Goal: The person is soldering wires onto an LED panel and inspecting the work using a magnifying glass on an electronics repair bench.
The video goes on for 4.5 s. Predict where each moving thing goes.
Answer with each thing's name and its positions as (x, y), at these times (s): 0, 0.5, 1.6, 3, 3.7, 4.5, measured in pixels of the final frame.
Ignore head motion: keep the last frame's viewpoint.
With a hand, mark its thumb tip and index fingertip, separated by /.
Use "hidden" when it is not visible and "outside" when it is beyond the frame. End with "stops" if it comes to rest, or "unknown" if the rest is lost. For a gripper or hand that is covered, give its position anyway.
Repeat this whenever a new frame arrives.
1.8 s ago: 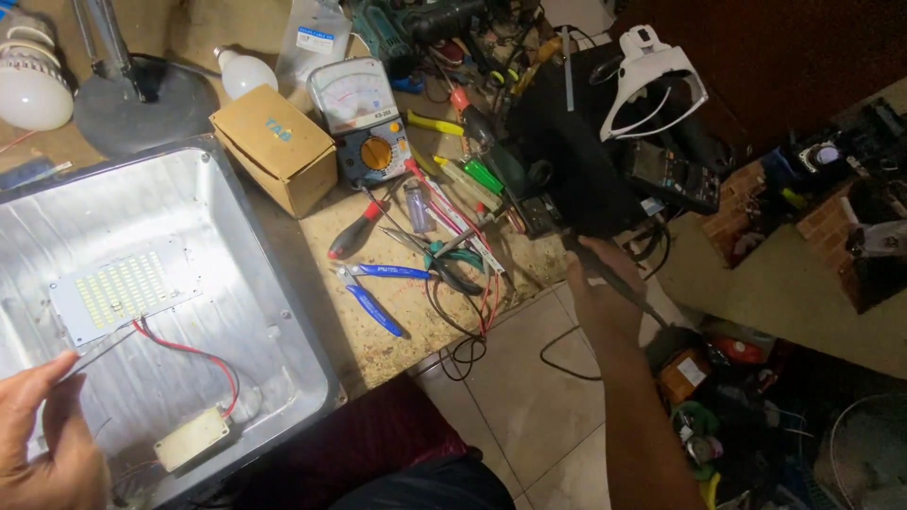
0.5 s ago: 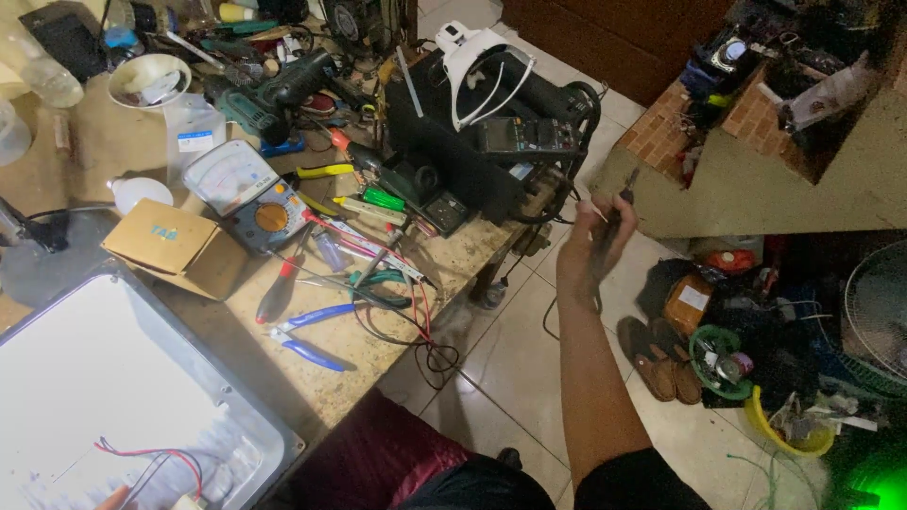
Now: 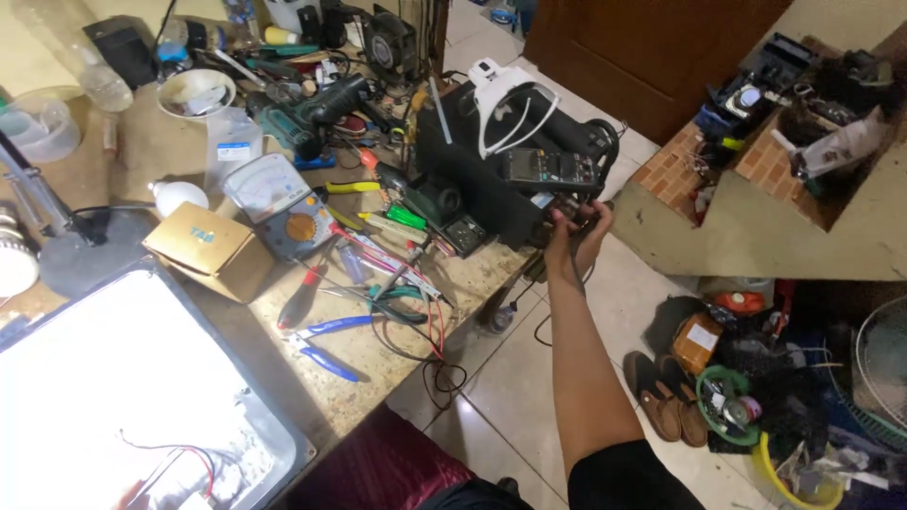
black soldering iron: (581, 231) (591, 236) (522, 245) (517, 247) (516, 258) (475, 290)
metal tweezers: hidden (176, 469) (161, 483) (164, 480) (162, 482) (158, 486)
right hand: (556, 211)/(593, 202) (582, 215)/(598, 210) (512, 231)/(504, 250) (516, 238)/(532, 283) (499, 261)/(502, 252) (488, 281)/(484, 282)

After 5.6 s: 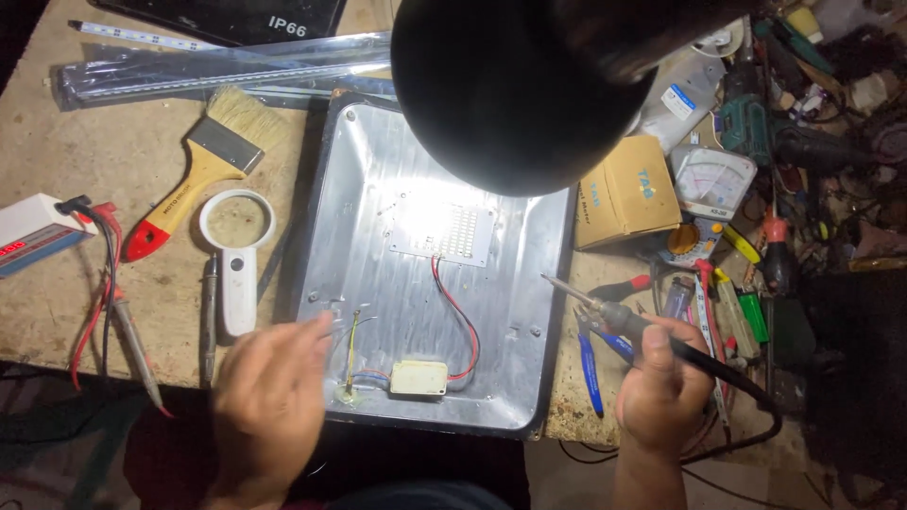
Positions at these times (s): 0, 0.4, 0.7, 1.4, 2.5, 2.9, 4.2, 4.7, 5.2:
black soldering iron: (645, 331) (668, 366) (667, 359) (665, 357) (664, 353) (666, 353) (613, 311) (598, 297) (578, 257)
metal tweezers: (344, 316) (438, 285) (437, 282) (442, 279) (436, 286) (434, 287) outside (188, 276) (188, 279)
left hand: (323, 337)/(327, 319) (418, 291)/(429, 280) (419, 287)/(430, 276) (427, 287)/(435, 275) (422, 292)/(430, 279) (417, 295)/(425, 283) outside (194, 297)/(169, 276) (241, 270)/(204, 252)
right hand: (652, 333)/(644, 321) (685, 371)/(671, 361) (685, 364)/(674, 349) (680, 363)/(671, 350) (677, 360)/(669, 346) (680, 361)/(672, 347) (629, 319)/(626, 305) (611, 301)/(607, 290) (585, 254)/(578, 252)

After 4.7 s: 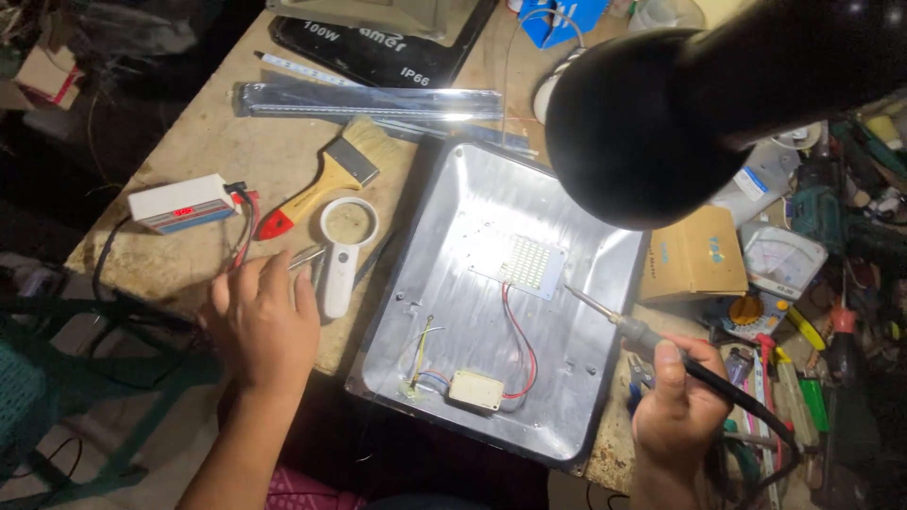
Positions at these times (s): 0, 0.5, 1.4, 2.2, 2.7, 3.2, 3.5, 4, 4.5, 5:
black soldering iron: (656, 343) (641, 302) (636, 322) (627, 321) stops
white magnifying glass: (343, 251) (338, 242) (535, 311) stops
left hand: (304, 276)/(291, 255) (343, 262)/(320, 241) (511, 332)/(507, 302) stops
right hand: (668, 348)/(665, 338) (649, 299)/(641, 298) (636, 311)/(632, 318) (622, 311)/(620, 316) (621, 310)/(618, 315) (626, 309)/(622, 314) (626, 308)/(621, 313) stops

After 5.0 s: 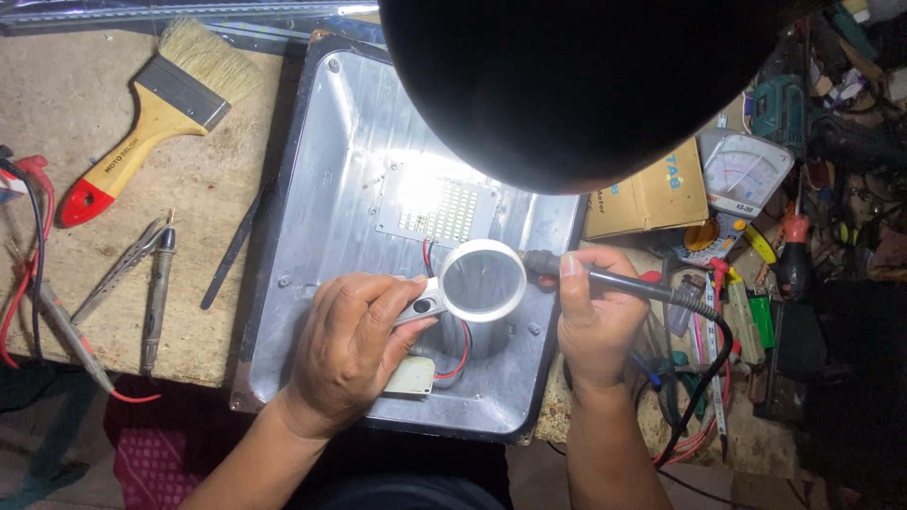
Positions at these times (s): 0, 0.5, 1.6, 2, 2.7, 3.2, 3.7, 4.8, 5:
black soldering iron: (574, 271) (577, 267) (542, 358) (534, 356) stops
right hand: (568, 261)/(565, 261) (566, 261)/(569, 256) (518, 349)/(534, 325) (508, 342)/(524, 317) stops

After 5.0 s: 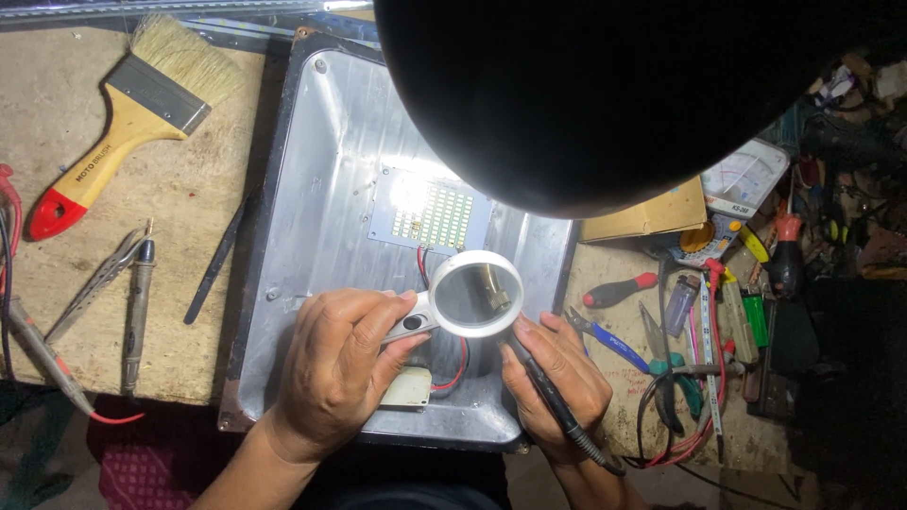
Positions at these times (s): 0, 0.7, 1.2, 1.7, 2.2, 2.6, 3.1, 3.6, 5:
black soldering iron: (529, 363) (531, 364) (534, 366) (519, 340) (520, 347) (520, 342) stops
white magnifying glass: (449, 305) (449, 305) (450, 307) (258, 275) (166, 237) (187, 245) stops
thin piece of solder wire: hidden hidden hidden (329, 332) (329, 332) (329, 332) (337, 327) (447, 249) (450, 249)
left hand: (421, 333)/(407, 296) (420, 333)/(406, 296) (420, 333)/(405, 297) (255, 319)/(197, 290) (174, 264)/(119, 246) (294, 366)/(288, 360) (303, 346)/(304, 338) (423, 264)/(425, 256) (433, 264)/(435, 263)

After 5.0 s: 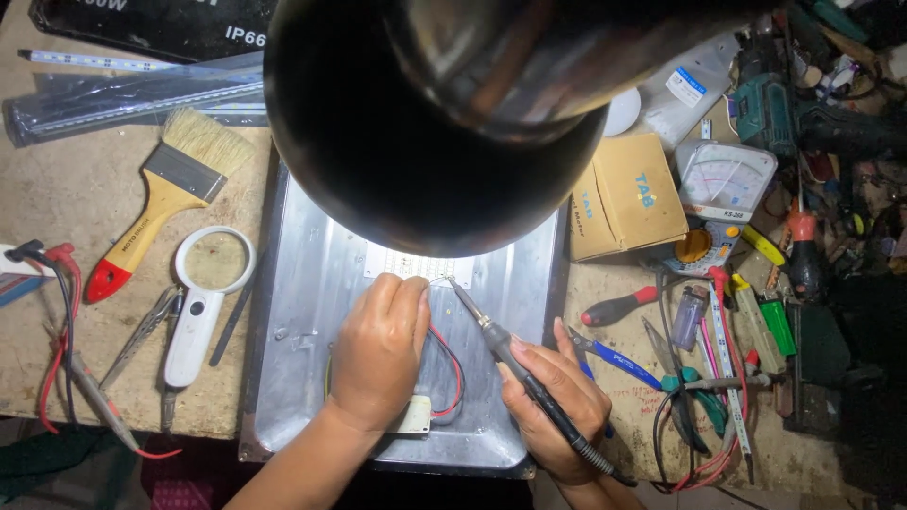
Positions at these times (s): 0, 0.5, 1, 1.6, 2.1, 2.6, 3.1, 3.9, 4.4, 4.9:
black soldering iron: (510, 360) (513, 360) (513, 359) (513, 361) (511, 361) (511, 362) (512, 359) (517, 365) (676, 436) (659, 426)
thin piece of solder wire: (437, 279) (407, 260) (438, 276) (439, 277) (392, 269) (352, 271) (355, 269) (355, 269) (366, 276) (429, 298)
left hand: (420, 294)/(422, 294) (385, 275)/(388, 263) (418, 284)/(419, 287) (419, 288)/(419, 289) (370, 277)/(368, 280) (333, 278)/(332, 287) (335, 276)/(331, 282) (334, 275)/(332, 283) (342, 280)/(342, 292) (404, 308)/(402, 312)
right hand: (504, 367)/(516, 347) (503, 368)/(518, 346) (506, 367)/(519, 348) (504, 367)/(517, 347) (503, 367)/(517, 346) (501, 366)/(515, 345) (505, 367)/(517, 346) (508, 384)/(523, 355) (652, 430)/(676, 409) (638, 429)/(653, 402)

